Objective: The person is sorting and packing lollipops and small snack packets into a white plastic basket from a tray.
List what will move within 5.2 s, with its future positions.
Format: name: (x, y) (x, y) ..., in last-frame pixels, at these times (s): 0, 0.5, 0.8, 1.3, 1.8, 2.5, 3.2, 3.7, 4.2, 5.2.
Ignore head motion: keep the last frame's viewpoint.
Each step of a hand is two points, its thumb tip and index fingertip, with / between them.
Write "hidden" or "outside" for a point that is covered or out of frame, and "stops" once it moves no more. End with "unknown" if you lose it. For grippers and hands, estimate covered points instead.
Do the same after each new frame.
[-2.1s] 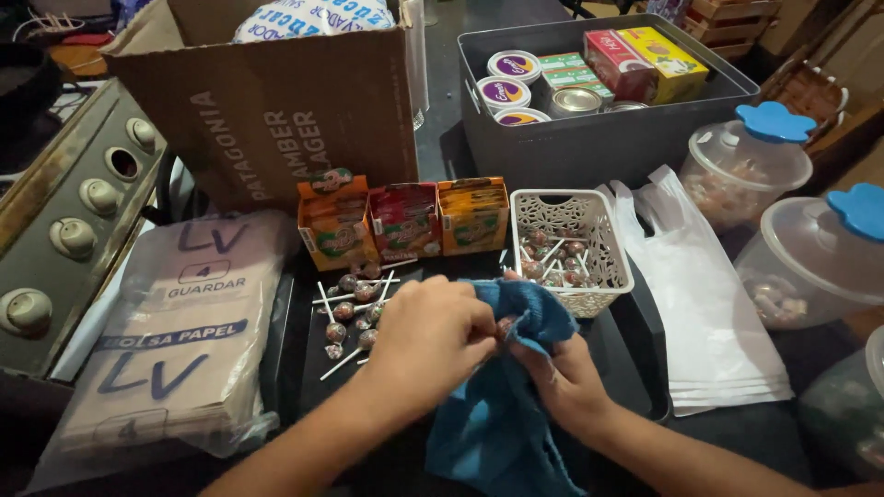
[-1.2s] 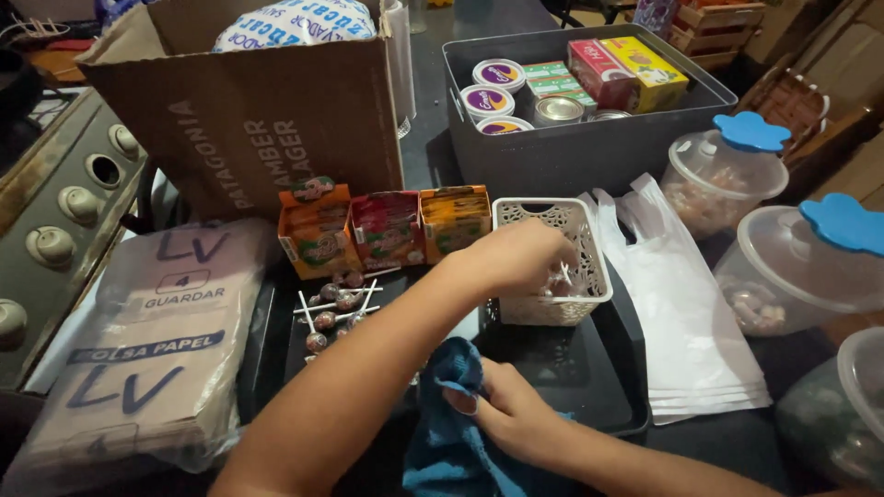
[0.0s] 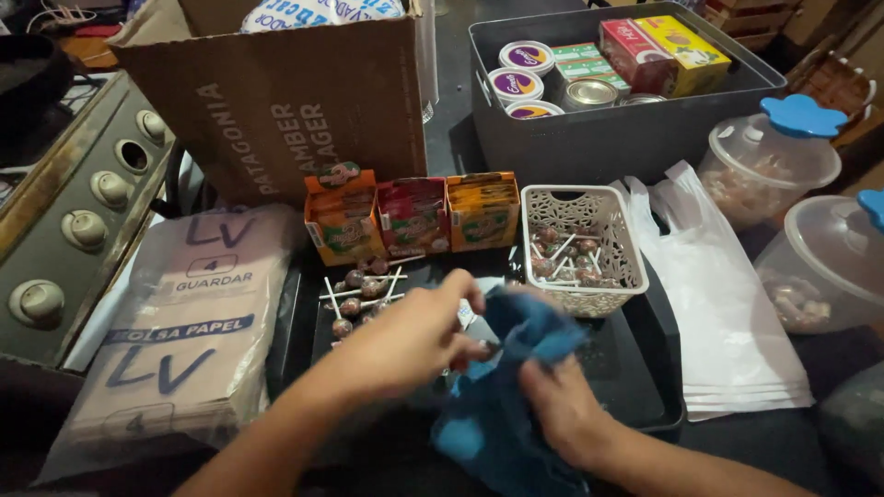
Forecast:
blue cloth: (506, 393) (499, 402) (520, 402) (507, 393) (486, 411) (503, 415) (504, 407) (498, 422) (531, 411) (498, 414)
wrapped lollipop: (486, 345) (489, 334) (490, 327) (493, 314) (554, 229) hidden hidden hidden hidden hidden
wrapped lollipop: hidden hidden hidden hidden hidden hidden (424, 270) (499, 321) (531, 294) (580, 253)
left hand: (480, 344)/(479, 319) (488, 323)/(498, 328) (486, 349)/(495, 346) (514, 322)/(510, 334) (536, 245)/(552, 238) (418, 278)/(426, 281) (425, 280)/(438, 266) (520, 342)/(512, 357) (524, 366)/(514, 355) (609, 278)/(547, 247)
right hand: (533, 360)/(512, 302) (521, 352)/(530, 281) (533, 346)/(518, 284) (526, 344)/(509, 329) (498, 368)/(485, 360) (514, 351)/(500, 357) (523, 329)/(505, 328) (510, 364)/(507, 301) (545, 361)/(516, 288) (507, 356)/(507, 380)

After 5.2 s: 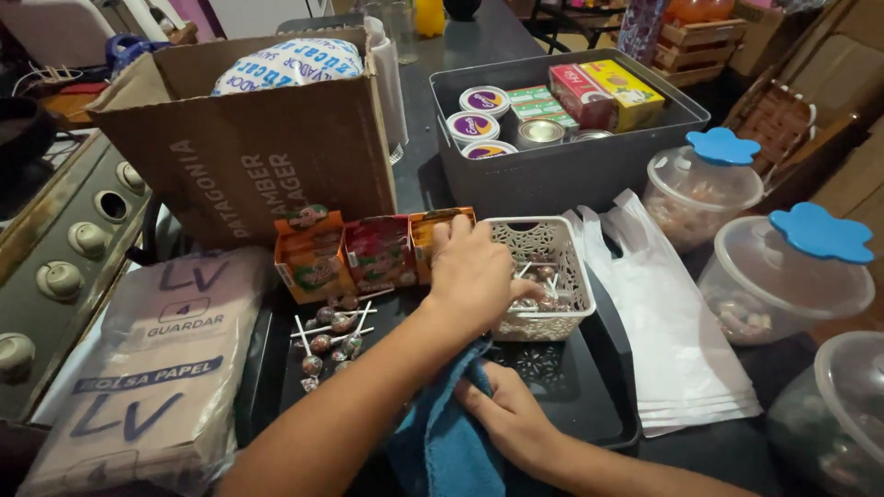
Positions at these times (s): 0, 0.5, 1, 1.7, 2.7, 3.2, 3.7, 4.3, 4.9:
blue cloth: (449, 435) (450, 428) (453, 426) (449, 429) (464, 416) (457, 423) (452, 436) stops
wrapped lollipop: hidden hidden hidden (430, 330) (441, 331) (447, 332) (538, 224) hidden hidden
green wrapped lollipop: (408, 382) (408, 382) (408, 382) (408, 382) hidden hidden hidden hidden (398, 299)
left hand: (551, 299)/(496, 272) (402, 341)/(395, 338) (416, 332)/(410, 329) (438, 314)/(436, 316) (472, 387)/(479, 394) (460, 338)/(470, 318) (552, 221)/(546, 210) (445, 319)/(440, 307) (400, 302)/(411, 297)
right hand: (456, 377)/(459, 402) (485, 346)/(474, 324) (488, 341)/(479, 314) (464, 365)/(453, 383) (479, 370)/(471, 305) (470, 366)/(451, 364) (445, 396)/(459, 414) (444, 398)/(450, 408) (462, 366)/(454, 367)

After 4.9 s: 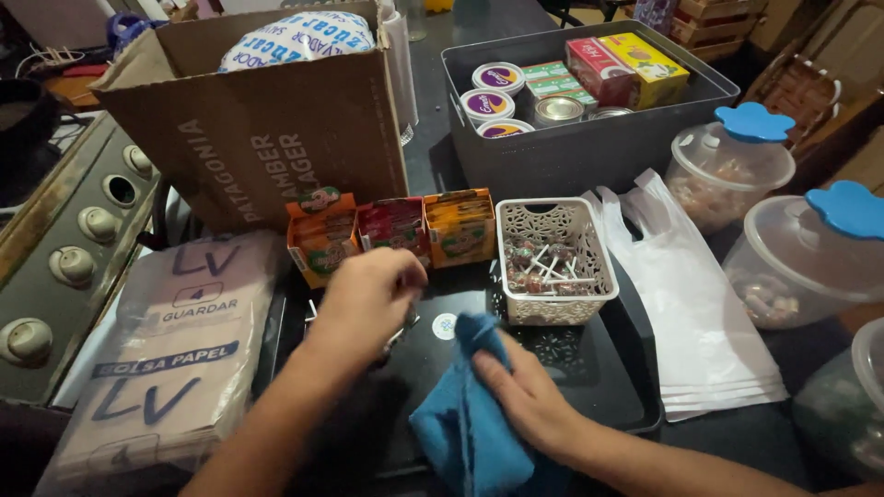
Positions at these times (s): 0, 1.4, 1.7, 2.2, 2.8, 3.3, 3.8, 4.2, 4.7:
green wrapped lollipop: (412, 287) (478, 345) (456, 257) (564, 278) hidden hidden hidden hidden hidden
left hand: (415, 290)/(426, 285) (475, 365)/(489, 335) (472, 279)/(479, 244) (543, 285)/(581, 282) (559, 285)/(541, 267) (563, 277)/(569, 283) (575, 260)/(572, 253) (573, 252)/(579, 246) (556, 276)/(587, 267)
right hand: (479, 355)/(470, 356) (497, 340)/(479, 403) (471, 373)/(461, 401) (464, 383)/(456, 396) (463, 385)/(456, 401) (461, 390)/(459, 401) (460, 392)/(461, 401) (458, 397)/(469, 404) (459, 401)/(465, 406)

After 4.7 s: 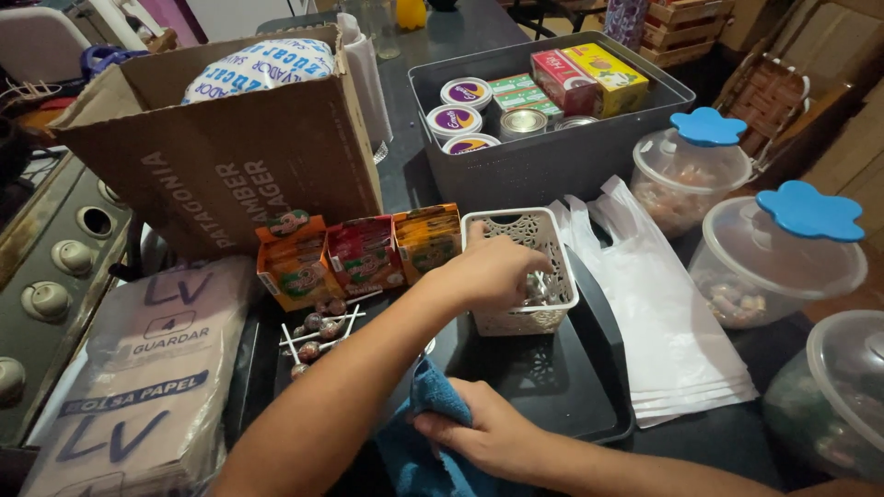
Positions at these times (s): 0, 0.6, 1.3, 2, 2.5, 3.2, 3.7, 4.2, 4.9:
green wrapped lollipop: hidden hidden hidden (412, 375) (419, 352) (431, 317) (496, 203) (505, 261) hidden
left hand: (516, 288)/(548, 277) (505, 286)/(529, 293) (354, 353)/(359, 345) (404, 389)/(390, 406) (412, 392)/(408, 396) (419, 375)/(433, 353) (506, 227)/(496, 221) (512, 246)/(487, 248) (325, 338)/(333, 337)
right hand: (417, 421)/(426, 424) (417, 423)/(419, 424) (449, 373)/(418, 374) (459, 360)/(440, 330) (431, 408)/(424, 336) (448, 378)/(445, 392) (431, 398)/(441, 412) (430, 402)/(424, 397) (442, 373)/(441, 356)

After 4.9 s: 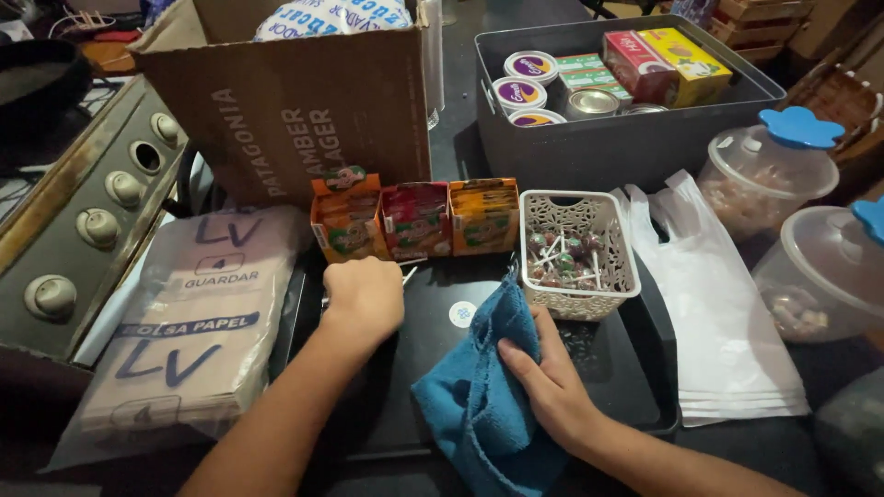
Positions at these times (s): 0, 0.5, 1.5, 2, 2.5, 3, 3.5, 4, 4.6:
blue cloth: (483, 393) (492, 401) (496, 408) (502, 399) (485, 397) (485, 395) (479, 396) (482, 394) (482, 402)
green wrapped lollipop: hidden (482, 330) (501, 352) (508, 318) (546, 205) (588, 255) hidden hidden hidden
wrapped lollipop: hidden (381, 286) (381, 286) (381, 286) (381, 286) (381, 286) hidden hidden (518, 317)
left hand: (380, 295)/(385, 296) (493, 344)/(518, 338) (496, 370)/(490, 369) (506, 338)/(528, 306) (563, 226)/(561, 189) (561, 282)/(595, 268) (370, 287)/(379, 281) (372, 271)/(388, 267) (517, 287)/(511, 293)
right hand: (506, 342)/(502, 326) (522, 348)/(516, 286) (512, 369)/(506, 310) (524, 330)/(507, 350) (500, 350)/(505, 371) (500, 356)/(491, 370) (513, 339)/(498, 323) (506, 332)/(488, 322) (504, 357)/(521, 379)

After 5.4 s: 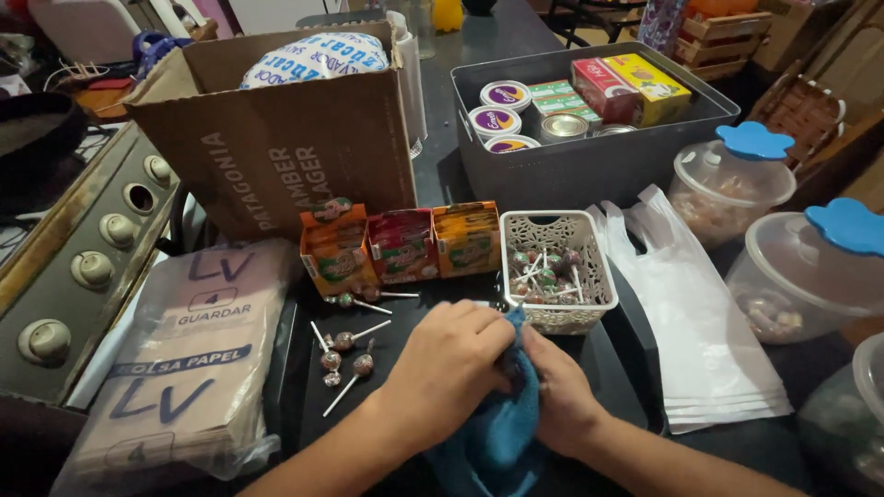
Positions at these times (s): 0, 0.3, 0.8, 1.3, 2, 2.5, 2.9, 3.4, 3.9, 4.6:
blue cloth: (497, 421) (502, 421) (522, 425) (480, 428) (467, 436) (457, 428) (470, 417) (466, 426) (475, 436) (478, 431)
wrapped lollipop: (503, 359) (516, 333) (536, 293) (555, 257) hidden hidden hidden hidden hidden hidden
brown wrapped lollipop: (370, 293) (370, 293) (370, 293) hidden hidden (396, 273) (474, 331) (484, 369) (468, 329) (555, 250)
left hand: (509, 384)/(494, 357) (512, 346)/(501, 361) (513, 401)/(518, 404) (519, 269)/(534, 275) (368, 306)/(376, 296) (397, 285)/(393, 290) (482, 344)/(483, 356) (474, 382)/(466, 389) (483, 346)/(485, 337) (556, 244)/(546, 220)
right hand: (523, 331)/(500, 332) (513, 329)/(489, 321) (477, 348)/(451, 326) (482, 345)/(467, 351) (478, 373)/(454, 342) (475, 355)/(462, 332) (503, 336)/(482, 312) (490, 373)/(481, 315) (488, 360)/(478, 373) (472, 372)/(469, 388)

